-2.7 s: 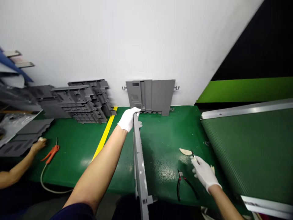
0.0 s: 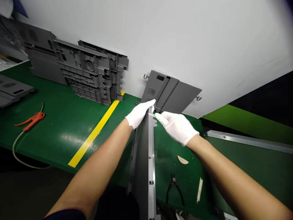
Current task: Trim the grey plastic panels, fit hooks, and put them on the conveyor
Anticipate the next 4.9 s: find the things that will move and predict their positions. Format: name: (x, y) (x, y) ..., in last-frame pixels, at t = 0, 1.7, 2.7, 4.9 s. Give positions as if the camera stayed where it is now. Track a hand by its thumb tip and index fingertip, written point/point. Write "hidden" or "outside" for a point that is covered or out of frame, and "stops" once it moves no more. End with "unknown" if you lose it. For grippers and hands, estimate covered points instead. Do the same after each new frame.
grey plastic panel: (145, 165) (167, 158) (175, 172) (153, 165)
slim metal trimming knife: (154, 116) (194, 180) (194, 152) hidden
left hand: (156, 100)/(153, 112) (185, 170)/(166, 166) (133, 108)/(136, 114) (160, 103)/(163, 104)
right hand: (157, 115)/(164, 126) (186, 174)/(185, 193) (179, 161)/(195, 169) unknown

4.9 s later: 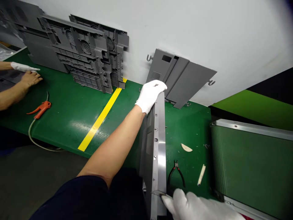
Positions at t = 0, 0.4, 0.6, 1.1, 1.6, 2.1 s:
grey plastic panel: (154, 153) (155, 153) (154, 154) (157, 143) (147, 135) (148, 139)
slim metal trimming knife: hidden hidden hidden (185, 135) (154, 93) (157, 94)
left hand: (163, 87)/(166, 89) (164, 87)/(167, 89) (163, 87)/(167, 88) (168, 80)/(166, 91) (147, 68)/(150, 89) (152, 70)/(153, 91)

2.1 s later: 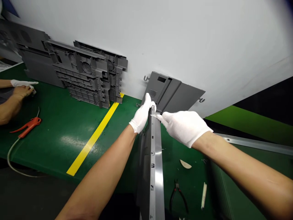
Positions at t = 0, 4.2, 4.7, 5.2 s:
grey plastic panel: (152, 165) (105, 106) stops
slim metal trimming knife: (157, 116) hidden (212, 186) (212, 186)
red and black cutting pliers: (177, 193) (177, 193) (177, 193) (185, 198)

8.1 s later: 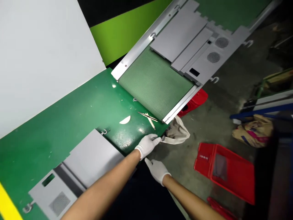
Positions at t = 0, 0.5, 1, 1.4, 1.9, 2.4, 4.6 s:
grey plastic panel: (78, 177) (88, 185) (86, 180) (86, 180) (88, 180) (85, 176) (93, 178)
red and black cutting pliers: (145, 159) (120, 143) (110, 140) (110, 138) (110, 138) (110, 138) (138, 154)
small grey plastic hook: (28, 208) (20, 210) (15, 207) (14, 207) hidden hidden (133, 146)
small grey plastic hook: hidden outside outside outside outside outside (101, 124)
left hand: (158, 139)/(156, 138) (86, 137)/(86, 139) (87, 139)/(88, 141) (87, 139)/(88, 141) (110, 131)/(106, 136) (108, 129)/(108, 132) (42, 186)/(38, 192)
right hand: (147, 158)/(149, 167) (118, 145)/(124, 151) (107, 141)/(115, 146) (105, 139)/(113, 144) unknown

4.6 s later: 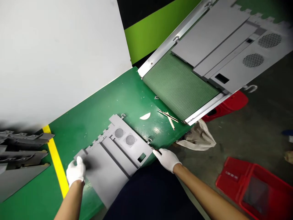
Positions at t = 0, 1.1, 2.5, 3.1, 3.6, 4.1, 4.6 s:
grey plastic panel: (114, 160) (114, 158) (117, 152) (116, 156) (116, 156) (114, 150) (116, 152)
red and black cutting pliers: (154, 149) (153, 147) (155, 146) (152, 140) (128, 122) stops
small grey plastic hook: (149, 141) (150, 139) (150, 128) hidden hidden hidden hidden
small grey plastic hook: (123, 116) (123, 115) (128, 112) (125, 114) (125, 117) (124, 115) hidden
left hand: (80, 154)/(77, 158) (116, 130)/(114, 131) (155, 128)/(150, 134) (121, 118)/(120, 118) (113, 125)/(110, 125) (116, 113)/(113, 114) (129, 115)/(127, 118)
right hand: (155, 150)/(159, 157) (152, 149)/(157, 151) (157, 148)/(161, 155) (152, 140)/(154, 149) (126, 121)/(133, 128) stops

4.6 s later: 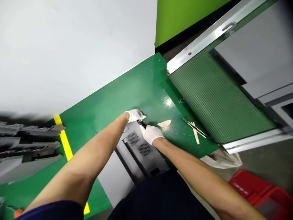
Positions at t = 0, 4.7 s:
grey plastic panel: (129, 162) outside
red and black cutting pliers: (143, 125) outside
left hand: (146, 119)/(142, 121) outside

